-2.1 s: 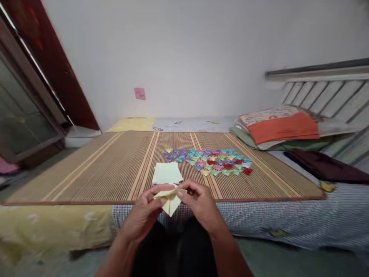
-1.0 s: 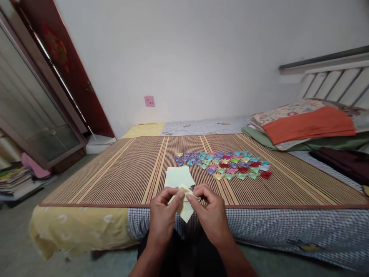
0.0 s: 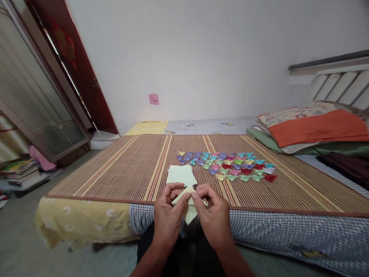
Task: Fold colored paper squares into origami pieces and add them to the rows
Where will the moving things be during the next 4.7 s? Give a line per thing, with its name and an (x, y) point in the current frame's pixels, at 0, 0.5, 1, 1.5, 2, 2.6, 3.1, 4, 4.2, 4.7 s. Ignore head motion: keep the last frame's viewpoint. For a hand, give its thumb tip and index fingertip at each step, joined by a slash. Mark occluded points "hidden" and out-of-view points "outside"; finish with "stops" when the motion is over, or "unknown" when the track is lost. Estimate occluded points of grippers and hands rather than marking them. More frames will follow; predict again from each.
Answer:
pale yellow origami paper: (189, 203) (191, 204) (193, 206) (193, 206) (185, 203) (184, 202) (186, 207) (188, 213) (185, 205) (188, 212)
left hand: (190, 192)/(184, 187) (194, 196)/(188, 192) (196, 198)/(189, 188) (188, 196)/(189, 206) (188, 198)/(188, 198) (186, 198)/(187, 192) (190, 202)/(189, 204) (192, 206)/(187, 212) (186, 200)/(186, 202) (185, 200)/(180, 208)
right hand: (194, 191)/(197, 202) (195, 192)/(198, 202) (193, 188)/(194, 196) (195, 187)/(196, 194) (185, 195)/(189, 201) (191, 194)/(193, 200) (189, 201)/(193, 209) (183, 198)/(187, 205) (184, 199)/(190, 207) (191, 196)/(197, 207)

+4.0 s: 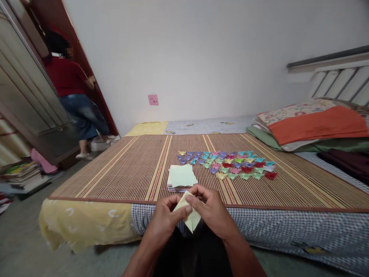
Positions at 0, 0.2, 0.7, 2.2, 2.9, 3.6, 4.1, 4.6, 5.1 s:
pale yellow origami paper: (190, 212) (186, 204) (190, 211) (183, 198) (182, 207) (182, 200) (179, 204) (179, 207) (176, 207)
left hand: (193, 204)/(189, 211) (187, 199)/(187, 201) (187, 199)/(182, 207) (172, 200)/(171, 190) (178, 215)/(181, 202) (182, 202)/(180, 207) (180, 204)/(175, 211) (180, 206)/(174, 213) (177, 204)/(170, 212)
right hand: (184, 197)/(189, 204) (186, 198)/(191, 205) (192, 195)/(198, 206) (197, 200)/(191, 202) (192, 209)/(186, 212) (187, 203)/(188, 214) (186, 206)/(187, 219) (187, 210)/(189, 223) (189, 213)/(193, 207)

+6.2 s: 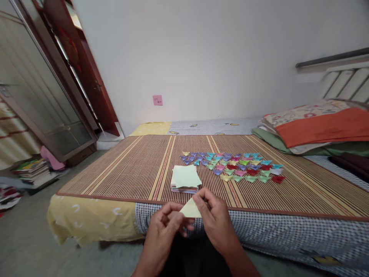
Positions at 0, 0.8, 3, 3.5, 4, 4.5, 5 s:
pale yellow origami paper: (191, 209) (183, 207) hidden hidden (214, 168) (196, 177) (194, 178)
right hand: (193, 195)/(195, 207) (187, 210)/(192, 220) unknown

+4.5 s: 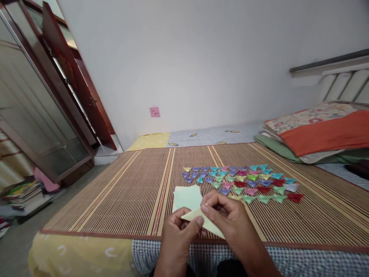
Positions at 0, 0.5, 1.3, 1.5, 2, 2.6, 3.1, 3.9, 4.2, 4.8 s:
pale yellow origami paper: (203, 221) (202, 220) (194, 221) (191, 220) (194, 225) (191, 224) (192, 227) (196, 231) (202, 238) (194, 218)
left hand: (207, 214)/(202, 221) (192, 209)/(195, 224) (199, 219)/(199, 203) (195, 218)/(196, 203) (191, 220)/(193, 208) (194, 222)/(184, 209) (205, 223)/(200, 239) (200, 222)/(197, 246) (202, 223)/(202, 250) (193, 209)/(194, 223)
right hand: (202, 205)/(207, 216) (206, 204)/(209, 216) (199, 207)/(202, 220) (197, 208)/(201, 204) (202, 218)/(198, 221) (197, 218)/(197, 223) (196, 218)/(198, 228) (196, 216)/(198, 230) (196, 212)/(202, 230) (190, 229)/(188, 235)

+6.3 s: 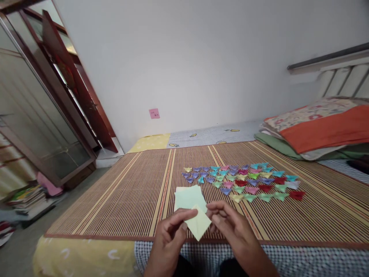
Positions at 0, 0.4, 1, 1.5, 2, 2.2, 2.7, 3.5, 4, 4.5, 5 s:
pale yellow origami paper: (198, 223) (197, 223) (198, 225) (199, 225) (199, 222) (202, 221) (203, 222) (203, 223) (205, 227) (198, 215) (199, 216)
left hand: (191, 220)/(198, 214) (195, 228)/(197, 214) (196, 216)/(197, 220) (196, 214)/(190, 222) (199, 217)/(191, 214) (203, 220)/(196, 215) (202, 216)/(204, 227) (202, 215)/(206, 228) (206, 217)/(208, 238) (202, 213)/(203, 218) (202, 213)/(201, 223)
right hand: (211, 214)/(205, 214) (206, 223)/(202, 225) (204, 218)/(207, 230) (203, 218)/(207, 228) (201, 215)/(199, 218) (206, 211)/(205, 221) (210, 212)/(206, 219) (212, 218)/(203, 217) (206, 211)/(207, 224) (205, 212)/(205, 222) (205, 211)/(200, 214)

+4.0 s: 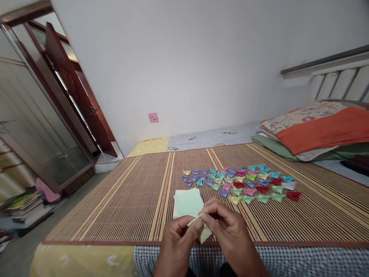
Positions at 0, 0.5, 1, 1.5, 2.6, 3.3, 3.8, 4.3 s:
pale yellow origami paper: (202, 228) (196, 217) (196, 218) (202, 225) (195, 224) (199, 228) (195, 209) (196, 216)
left hand: (202, 218)/(206, 239) (199, 215)/(200, 220) (199, 215)/(199, 224) (197, 216)/(202, 238) (200, 216)/(197, 230) (203, 221)/(198, 235) (199, 216)/(197, 215) (195, 218)/(196, 219)
right hand: (202, 212)/(204, 225) (202, 213)/(202, 223) (202, 213)/(197, 215) (203, 211)/(206, 225) (198, 212)/(197, 223) (199, 215)/(202, 226) (201, 213)/(202, 221) (203, 221)/(199, 213)

